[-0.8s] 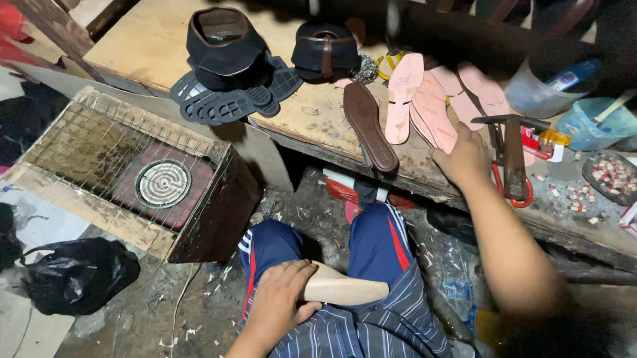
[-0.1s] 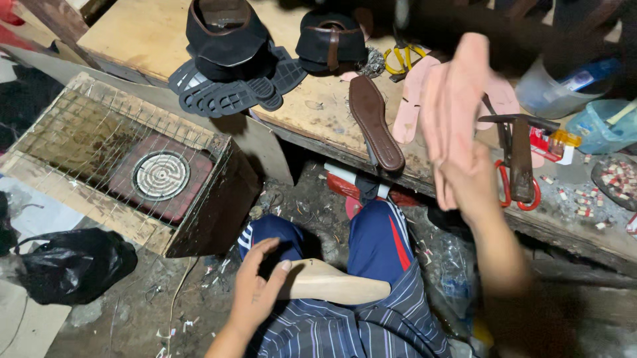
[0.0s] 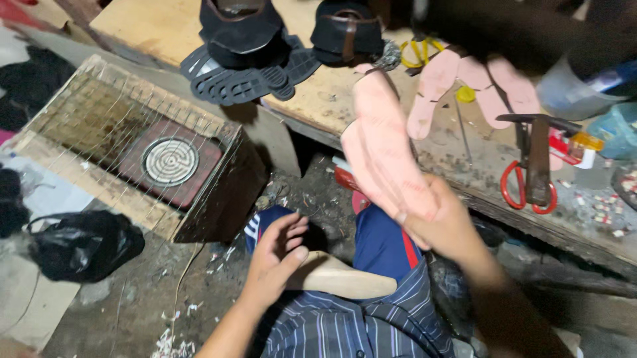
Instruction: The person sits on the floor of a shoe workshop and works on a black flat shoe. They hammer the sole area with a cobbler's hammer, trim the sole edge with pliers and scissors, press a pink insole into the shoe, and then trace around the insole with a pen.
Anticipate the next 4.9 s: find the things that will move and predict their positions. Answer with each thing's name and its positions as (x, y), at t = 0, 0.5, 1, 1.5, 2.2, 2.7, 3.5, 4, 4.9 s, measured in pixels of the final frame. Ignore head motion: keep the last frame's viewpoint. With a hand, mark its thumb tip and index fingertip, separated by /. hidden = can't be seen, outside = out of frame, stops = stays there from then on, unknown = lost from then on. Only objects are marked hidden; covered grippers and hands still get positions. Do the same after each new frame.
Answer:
stack of pink insoles: (386, 149) (321, 229) (325, 236) (314, 229) (339, 214) (329, 210) (315, 213) (298, 221) (322, 228)
pink notched insole template: (431, 92) (431, 92) (427, 89) (401, 104) (303, 227) (300, 234) (290, 232) (273, 240) (302, 243)
cobbler's hammer: (538, 154) (538, 154) (538, 154) (538, 154) (538, 154) (538, 154) (538, 154) (537, 147) (477, 147)
left hand: (300, 247)/(297, 215) (292, 210)/(295, 189) (273, 206)/(286, 199) (267, 210)/(270, 193) (231, 225)/(258, 181) (282, 223)/(268, 188) (249, 214)/(239, 190) (233, 223)/(222, 203) (260, 225)/(252, 203)
right hand: (404, 209)/(414, 179) (362, 266)/(356, 224) (408, 123)/(434, 111) (427, 161)/(429, 144) (368, 263)/(373, 219) (362, 267)/(365, 222) (366, 265)/(370, 216) (514, 145)/(523, 141) (481, 157)/(498, 153)

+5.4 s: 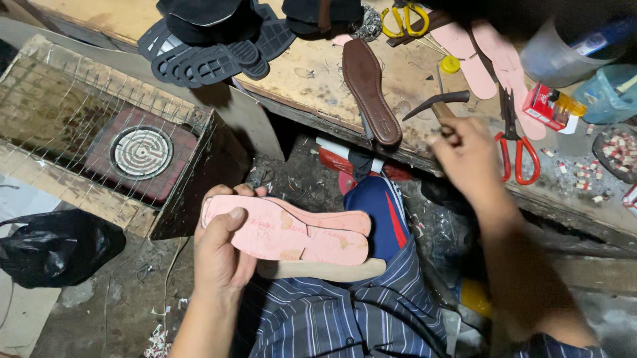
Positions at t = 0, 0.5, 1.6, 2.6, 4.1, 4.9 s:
stack of pink insoles: (307, 216) (288, 218) (280, 201) (290, 204) (315, 243) (274, 239)
pink notched insole template: (284, 234) (269, 238) (263, 221) (263, 221) (368, 164) (293, 222)
cobbler's hammer: (445, 117) (453, 144) stops
brown insole: (370, 92) (431, 55) (406, 79) stops
black pen: hidden (377, 82) (431, 86) (376, 213) (426, 202) (363, 237)
left hand: (241, 216)/(230, 194) (225, 220)/(213, 199) (207, 209)/(194, 188) (218, 206)/(207, 187) (254, 196)/(265, 197) (194, 198)/(241, 189)
right hand: (435, 143)/(443, 124) (472, 101)/(469, 90) (392, 107)/(394, 98) (318, 233)/(316, 226) (396, 198)/(398, 174) (339, 259)/(341, 229)

